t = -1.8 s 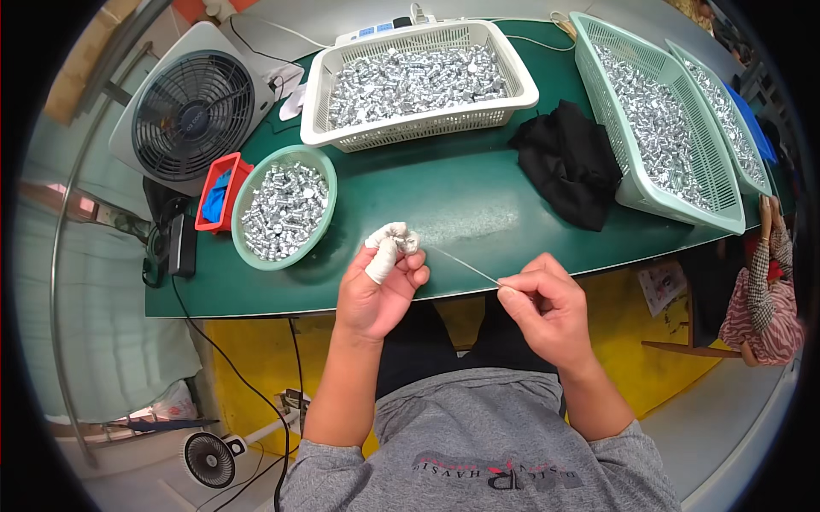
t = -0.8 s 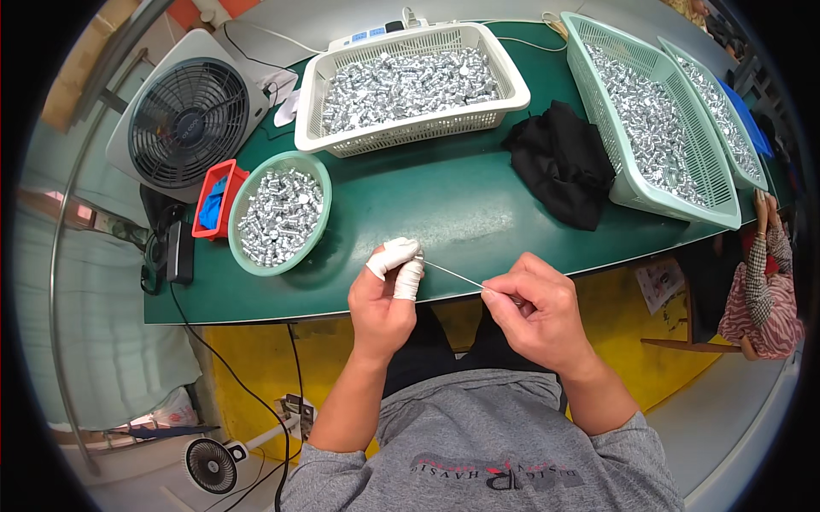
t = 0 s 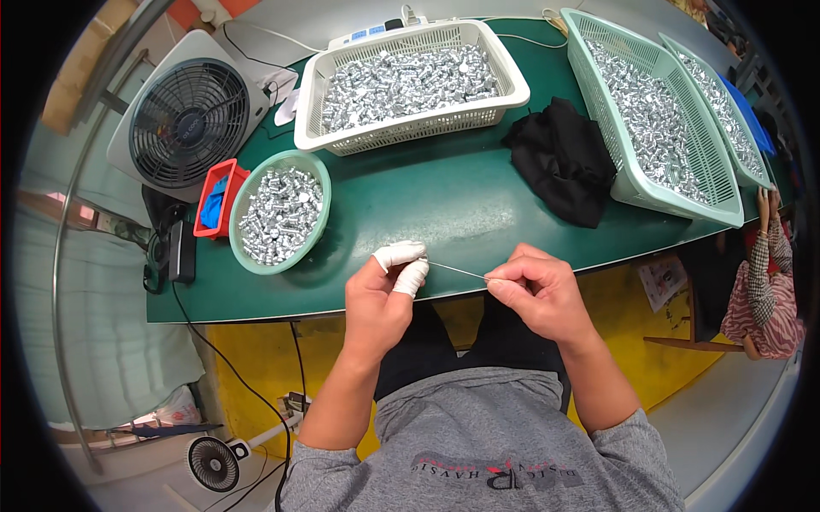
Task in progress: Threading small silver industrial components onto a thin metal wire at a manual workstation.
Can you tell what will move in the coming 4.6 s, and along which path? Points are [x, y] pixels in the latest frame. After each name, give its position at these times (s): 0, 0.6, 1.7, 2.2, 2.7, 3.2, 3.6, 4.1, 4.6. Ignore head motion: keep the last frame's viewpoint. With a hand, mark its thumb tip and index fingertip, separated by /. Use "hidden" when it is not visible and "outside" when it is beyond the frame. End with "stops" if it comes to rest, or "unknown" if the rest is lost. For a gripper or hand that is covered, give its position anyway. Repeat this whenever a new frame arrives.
thin metal wire tool: [464, 271] [500, 216] hidden [515, 223] [505, 213] [507, 222] [507, 244] [476, 257] [475, 258]
small silver metal component: [422, 260] [392, 229] [398, 197] hidden hidden hidden hidden hidden hidden
small silver metal component: hidden hidden hidden hidden hidden [317, 205] [430, 223] stops
left hand: [421, 267]/[421, 250] [389, 231]/[385, 217] [379, 197]/[395, 185] [339, 108]/[328, 89] [295, 231]/[302, 214] [317, 217]/[312, 195] [422, 234]/[425, 216] [419, 235]/[423, 220] [424, 239]/[424, 223]
right hand: [492, 287]/[490, 284] [527, 243]/[528, 241] unknown

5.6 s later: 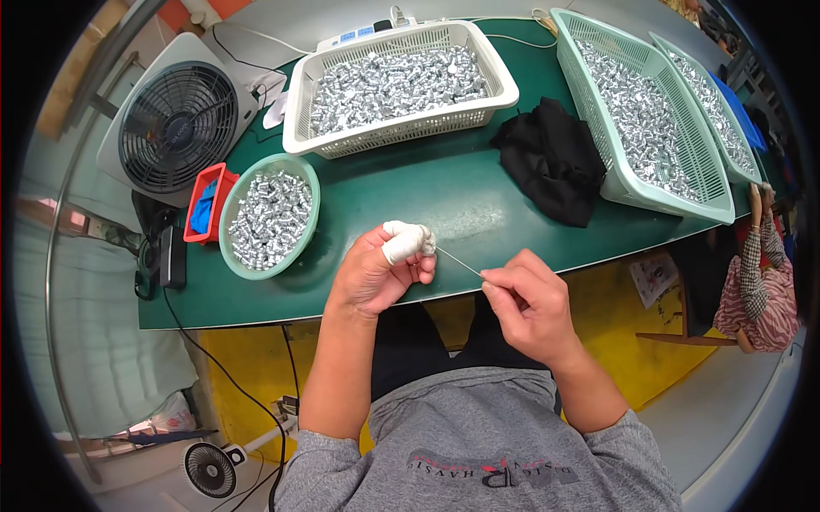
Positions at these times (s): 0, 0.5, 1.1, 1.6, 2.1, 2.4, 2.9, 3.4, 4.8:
thin metal wire tool: [464, 264] [460, 265] [458, 265] [458, 265] [465, 261] [462, 272] [469, 265] [487, 264] [467, 274]
left hand: [407, 242]/[422, 237] [404, 241]/[417, 237] [402, 242]/[413, 242] [407, 242]/[416, 241] [419, 243]/[426, 237] [421, 246]/[426, 242] [431, 242]/[433, 229] [405, 231]/[412, 221] [410, 245]/[430, 236]
right hand: [491, 288]/[487, 280] [485, 285]/[482, 278] [482, 283]/[480, 275] [477, 278]/[476, 269] [488, 274]/[486, 268] [482, 304]/[480, 289] [488, 290]/[486, 280] [511, 297]/[507, 290] [490, 301]/[490, 298]

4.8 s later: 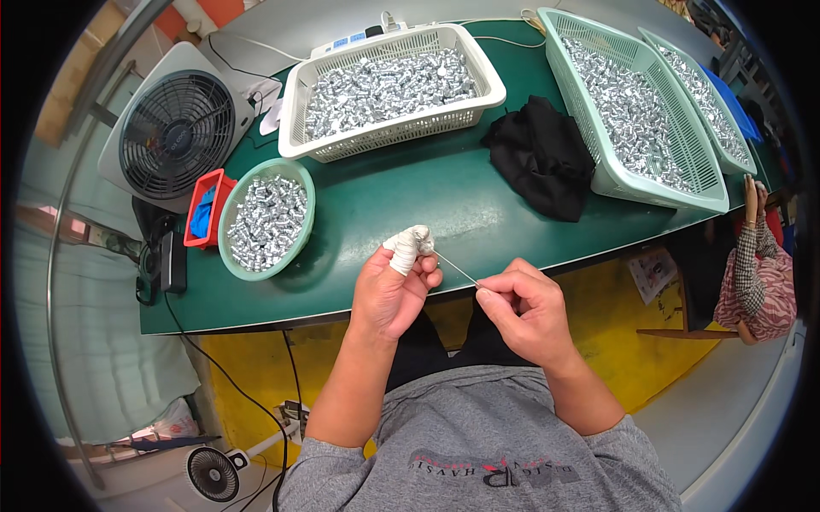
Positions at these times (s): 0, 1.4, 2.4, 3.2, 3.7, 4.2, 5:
thin metal wire tool: [460, 270] [467, 267] [458, 274] [472, 287] [468, 267] [453, 276] [455, 283]
small silver metal component: [424, 243] [419, 242] [414, 249] [454, 277] [414, 248] [397, 251] [412, 261]
left hand: [403, 242]/[422, 233] [401, 243]/[413, 231] [392, 246]/[422, 244] [439, 270]/[446, 268] [401, 261]/[411, 251] [381, 259]/[395, 237] [401, 269]/[410, 249]
right hand: [484, 296]/[483, 292] [499, 297]/[497, 294] [481, 298]/[481, 296] [494, 305]/[495, 298] [499, 289]/[500, 283] [484, 300]/[483, 294] [484, 300]/[484, 297]

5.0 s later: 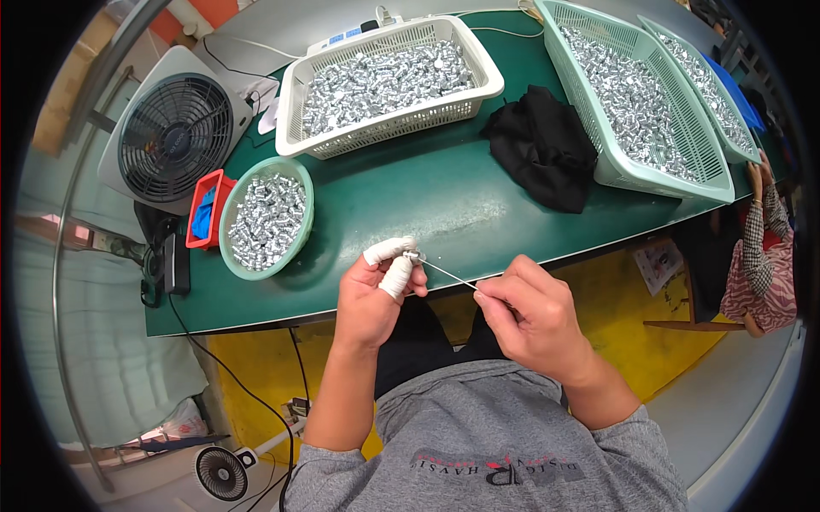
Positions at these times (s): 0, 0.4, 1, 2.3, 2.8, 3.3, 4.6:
thin metal wire tool: [456, 278] [457, 273] [471, 253] [484, 197] stops
small silver metal component: [413, 256] [418, 259] [388, 243] [389, 244] [399, 247] [396, 246] [393, 239]
left hand: [402, 264]/[411, 244] [409, 265]/[416, 246] [391, 257]/[392, 240] [393, 260]/[390, 232] [403, 265]/[392, 236] [403, 264]/[388, 234] [389, 256]/[389, 227]
right hand: [486, 294]/[486, 292] [487, 296]/[483, 289] [500, 271]/[498, 267] [512, 223]/[511, 221] stops

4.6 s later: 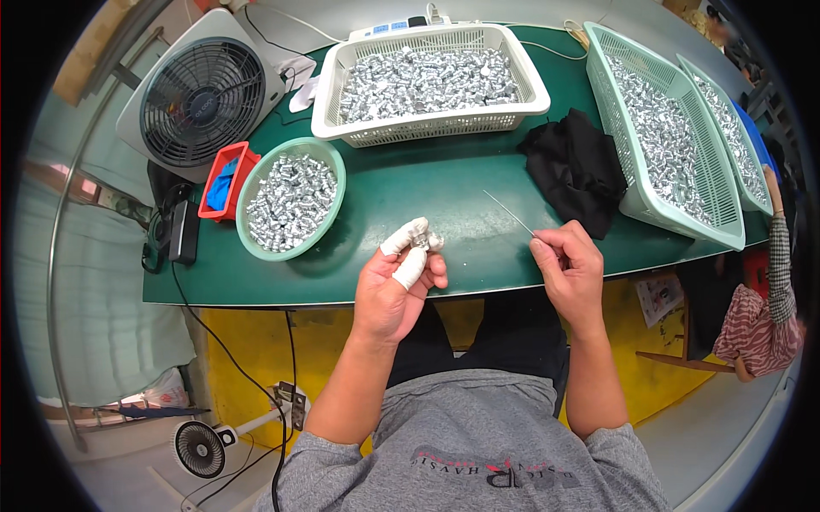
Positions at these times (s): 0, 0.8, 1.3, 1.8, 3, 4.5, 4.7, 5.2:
thin metal wire tool: [512, 215] [509, 216] [515, 211] [521, 207] [554, 197] [541, 227] [493, 254] [469, 252]
small silver metal component: [422, 239] [423, 219] [430, 204] hidden hidden hidden hidden hidden
small silver metal component: hidden hidden hidden hidden hidden [369, 203] [419, 220] [425, 225]
left hand: [415, 255]/[420, 227] [427, 239]/[430, 221] [429, 212]/[428, 194] [394, 197]/[369, 149] [487, 359]/[480, 307] [359, 217]/[365, 198] [399, 225]/[410, 209] [407, 229]/[423, 217]

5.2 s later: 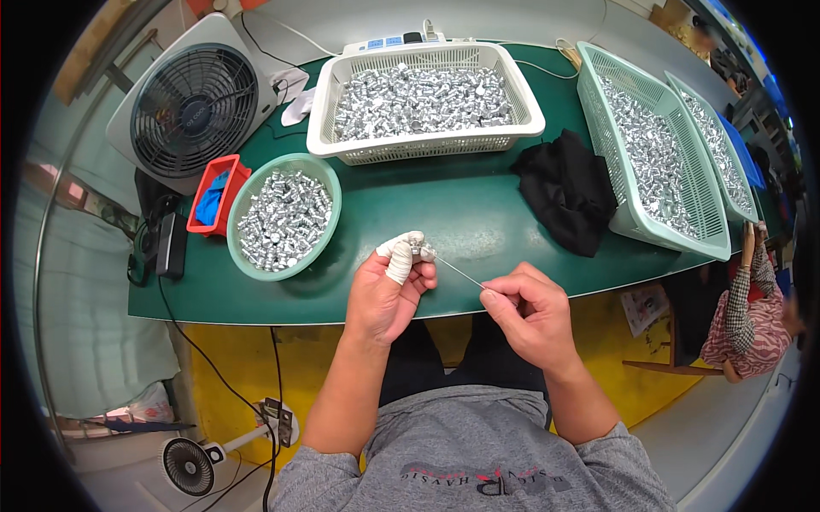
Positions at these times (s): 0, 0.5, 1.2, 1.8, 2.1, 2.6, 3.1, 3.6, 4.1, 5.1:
thin metal wire tool: [464, 274] [466, 275] [470, 278] [462, 280] [455, 282] [455, 278] [457, 278] [473, 278] [478, 285] [461, 286]
small silver metal component: [420, 247] [426, 252] [447, 261] [406, 249] [408, 249] [408, 246] [413, 247] [446, 262] [422, 256] [420, 254]
left hand: [402, 250]/[418, 239] [410, 254]/[424, 243] [436, 267]/[443, 261] [390, 245]/[408, 244] [386, 240]/[416, 249] [385, 237]/[419, 250] [397, 242]/[420, 254] [441, 262]/[442, 264] [414, 260]/[423, 251] [402, 259]/[420, 243]

